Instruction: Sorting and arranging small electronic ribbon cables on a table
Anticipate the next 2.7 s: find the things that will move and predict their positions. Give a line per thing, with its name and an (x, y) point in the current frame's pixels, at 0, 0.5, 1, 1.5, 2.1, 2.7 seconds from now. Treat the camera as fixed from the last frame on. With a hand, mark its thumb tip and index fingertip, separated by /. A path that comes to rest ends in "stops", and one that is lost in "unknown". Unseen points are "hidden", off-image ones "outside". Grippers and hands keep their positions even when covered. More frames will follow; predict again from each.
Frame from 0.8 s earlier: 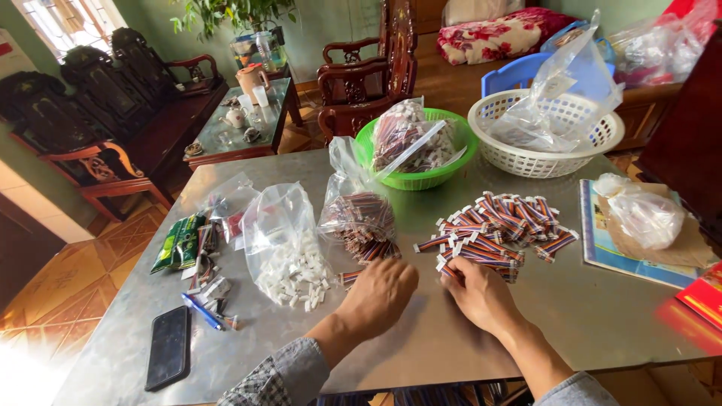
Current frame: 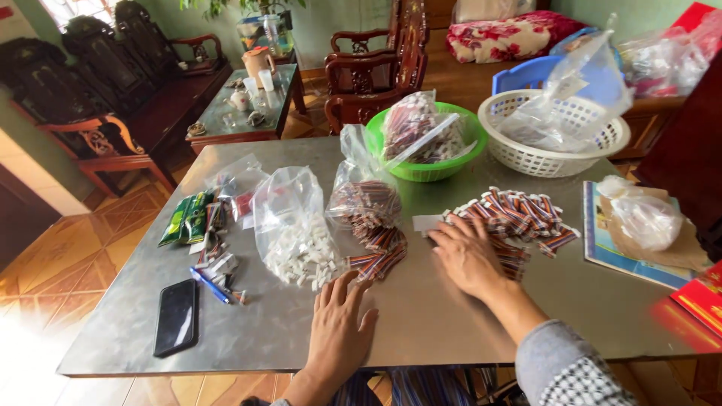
multicolored ribbon cable: hidden hidden (366, 286) (389, 299) (390, 317) (387, 355)
left hand: (373, 312)/(369, 280) (390, 285)/(374, 268) (379, 276)/(370, 267) (388, 321)/(395, 329) (390, 341)/(388, 358) (385, 322)/(382, 328)
right hand: (435, 249)/(429, 232) (444, 261)/(452, 231) (391, 286)/(383, 290) (383, 319)/(382, 316) (384, 321)/(384, 323) (376, 333)/(373, 339)

